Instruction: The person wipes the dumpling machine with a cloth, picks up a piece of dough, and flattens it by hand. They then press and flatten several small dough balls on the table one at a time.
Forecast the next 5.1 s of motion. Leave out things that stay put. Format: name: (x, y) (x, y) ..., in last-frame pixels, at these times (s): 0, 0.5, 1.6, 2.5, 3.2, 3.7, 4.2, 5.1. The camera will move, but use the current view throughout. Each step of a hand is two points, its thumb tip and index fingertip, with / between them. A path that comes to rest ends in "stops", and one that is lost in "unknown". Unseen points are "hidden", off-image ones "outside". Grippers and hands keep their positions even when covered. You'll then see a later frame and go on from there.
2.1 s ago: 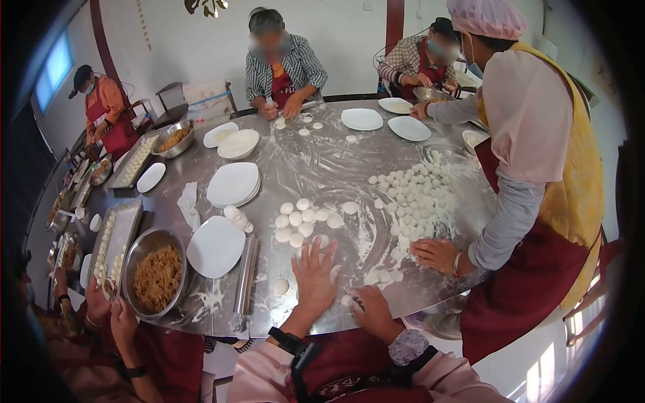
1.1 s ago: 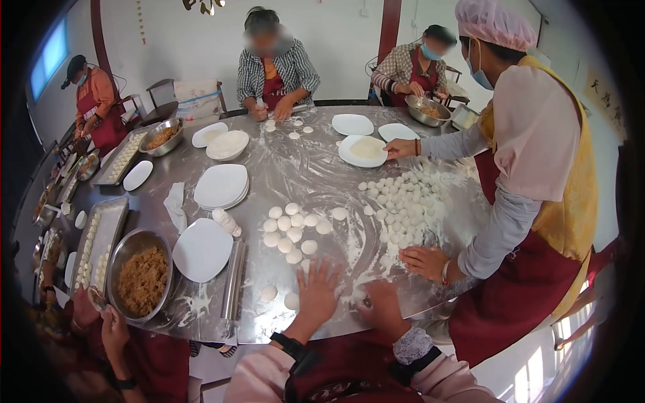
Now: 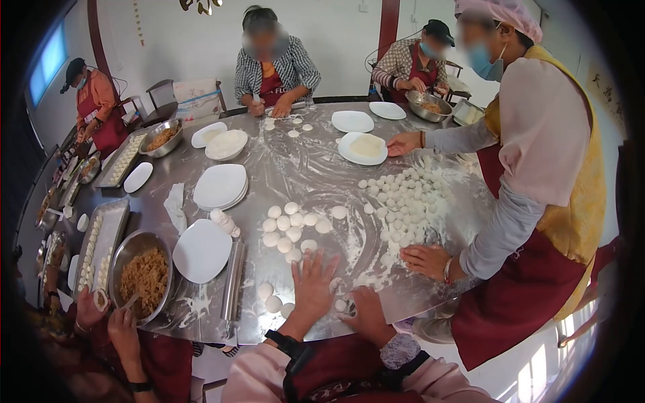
small white dough ball: (342, 304) hidden (297, 292) (297, 292) (297, 292) (297, 292) (297, 292) hidden
small white dough ball: hidden (381, 261) hidden (314, 293) (314, 293) (314, 293) (314, 293) hidden
left hand: (340, 282)/(340, 257) (367, 285)/(367, 262) (353, 283)/(353, 259) (369, 279)/(368, 255) (391, 283)/(393, 258) (359, 276)/(356, 252) (395, 285)/(399, 261) (314, 263)/(303, 238)
right hand: (346, 310)/(348, 295) (381, 276)/(383, 262) (373, 285)/(374, 272) (384, 286)/(387, 273) (404, 251)/(409, 237) (368, 303)/(372, 289) (405, 289)/(404, 282) (345, 247)/(346, 223)

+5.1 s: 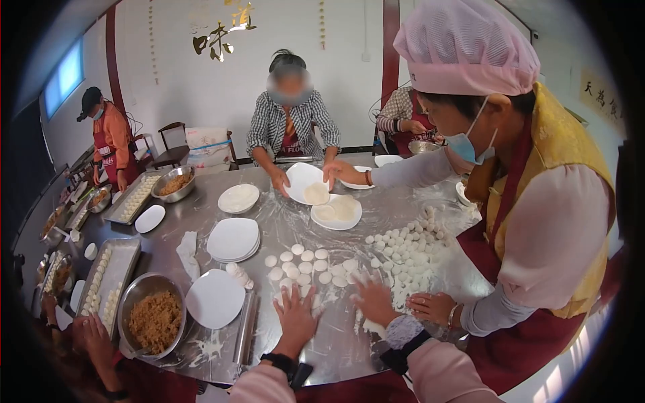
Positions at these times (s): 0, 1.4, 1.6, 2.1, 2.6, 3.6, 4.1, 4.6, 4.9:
small white dough ball: hidden hidden hidden (336, 370) (330, 364) (316, 350) stops
left hand: (324, 315)/(313, 292) (322, 324)/(309, 301) (323, 320)/(310, 299) (323, 323)/(313, 302) (376, 341)/(376, 318) (361, 333)/(359, 311) (390, 333)/(393, 310) (363, 326)/(361, 303) (396, 329)/(398, 306)
right hand: (353, 299)/(354, 277) (375, 312)/(378, 293) (350, 357)/(353, 339) (337, 365)/(338, 349) (387, 324)/(388, 308) (376, 336)/(383, 323) (404, 312)/(406, 298) (371, 347)/(375, 333) (405, 308)/(407, 295)

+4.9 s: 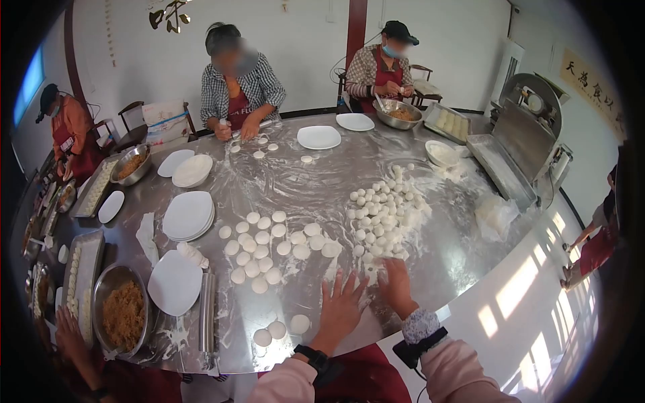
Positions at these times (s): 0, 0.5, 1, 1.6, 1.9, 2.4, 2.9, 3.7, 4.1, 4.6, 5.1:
small white dough ball: (321, 320) (297, 320) (274, 320) stops
small white dough ball: hidden (345, 317) (328, 322) (308, 326) (297, 328) stops
small white dough ball: hidden hidden hidden (351, 315) hidden hidden hidden (306, 326) stops
small white dough ball: hidden hidden hidden hidden hidden hidden (352, 318) hidden hidden hidden (329, 321)
small white dough ball: hidden hidden hidden hidden hidden hidden hidden hidden (358, 308) (362, 303) (343, 302)
small white dough ball: hidden hidden hidden hidden hidden hidden hidden (382, 291) (369, 307) (375, 305) (368, 305)
left hand: (366, 303)/(366, 277) (328, 302)/(323, 279) (369, 304)/(370, 278) (341, 304)/(339, 280) (369, 310)/(370, 285) (359, 306)/(360, 283) (345, 304)/(344, 279) (354, 303)/(355, 281) (359, 311)/(362, 297) (363, 306)/(358, 296) (341, 303)/(345, 292)
right hand: (373, 279)/(375, 265) (348, 320)/(351, 308) (378, 286)/(382, 272) (354, 318)/(360, 305) (378, 299)/(382, 286) (383, 287)/(386, 273) (353, 324)/(359, 310) (381, 298)/(388, 283) (368, 307)/(370, 298) (371, 311)/(375, 296) (368, 314)/(372, 300)

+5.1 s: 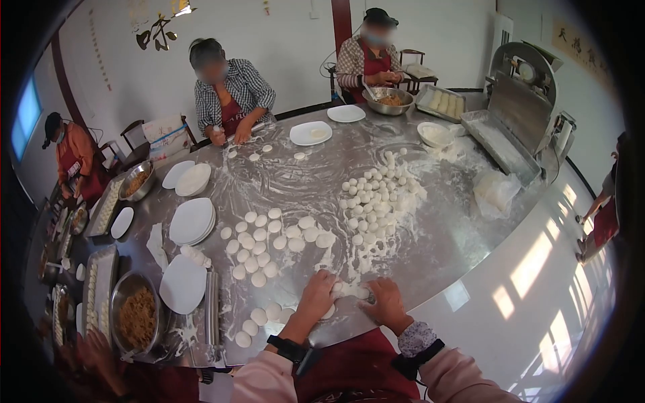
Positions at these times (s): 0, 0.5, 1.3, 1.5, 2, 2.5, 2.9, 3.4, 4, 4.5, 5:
small white dough ball: hidden hidden hidden hidden hidden hidden hidden hidden hidden (304, 298) (295, 321)
left hand: (336, 291)/(338, 280) (330, 278)/(323, 255) (346, 270)/(341, 245) (361, 272)/(358, 244) (386, 291)/(391, 268) (288, 348)/(261, 320) (294, 295)/(275, 270) (278, 230)/(261, 214) (298, 256)/(288, 233) (310, 310)/(312, 288) (308, 313)/(307, 303)
right hand: (363, 301)/(365, 286) (358, 306)/(362, 291) (358, 310)/(360, 296) (369, 301)/(370, 291) (393, 287)/(390, 280) (327, 336)/(315, 311) (296, 294)/(285, 272) (317, 203)/(317, 183) (343, 262)/(335, 243) (343, 314)/(332, 298) (332, 312)/(328, 293)

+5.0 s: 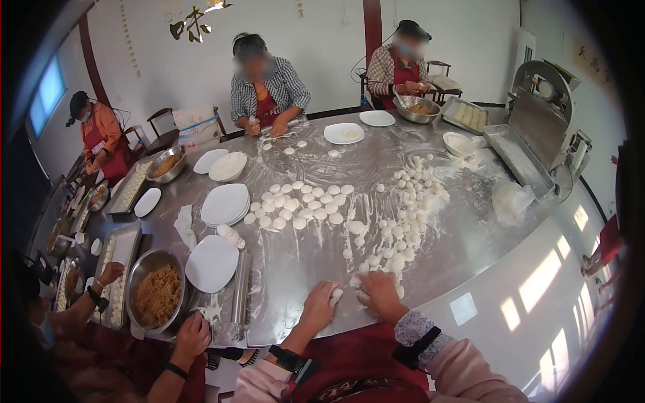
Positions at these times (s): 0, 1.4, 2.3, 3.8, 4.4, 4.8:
small white dough ball: (337, 293) (252, 298) stops
small white dough ball: hidden hidden (297, 307) (260, 294) stops
left hand: (339, 296)/(338, 286) (343, 286)/(338, 261) (318, 291)/(312, 272) (351, 283)/(343, 259) (345, 275)/(335, 250) (354, 280)/(350, 257)
right hand: (360, 297)/(358, 278) (345, 299)/(349, 283) (326, 314)/(328, 299) (351, 263)/(350, 246) (351, 279)/(353, 264) (358, 261)/(360, 243)

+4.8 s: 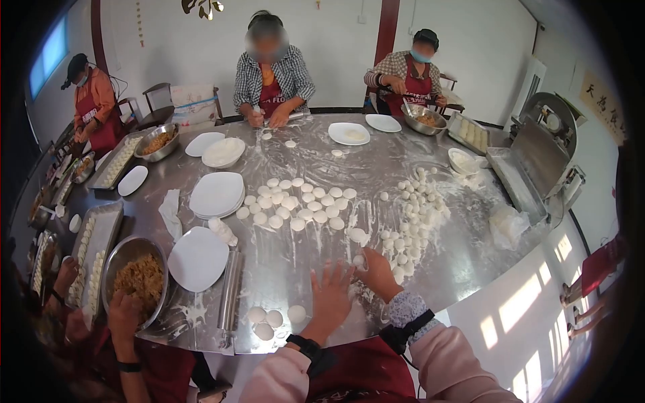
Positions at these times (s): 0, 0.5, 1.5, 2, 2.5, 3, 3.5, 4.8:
small white dough ball: (359, 262) (348, 277) (318, 316) stops
small white dough ball: hidden hidden hidden (366, 313) (361, 314) (347, 310) (332, 305) (332, 305)
left hand: (354, 292)/(351, 267) (345, 285)/(339, 259) (376, 295)/(380, 270) (345, 289)/(344, 267) (344, 287)/(342, 265) (378, 295)/(380, 272) (370, 288)/(371, 262) (355, 287)/(354, 266)
right hand: (358, 272)/(362, 253) (361, 303)/(363, 289) (391, 311)/(396, 294) (353, 319)/(359, 307) (348, 321)/(351, 305) (392, 291)/(399, 276) (373, 299)/(381, 283) (359, 317)/(361, 301)

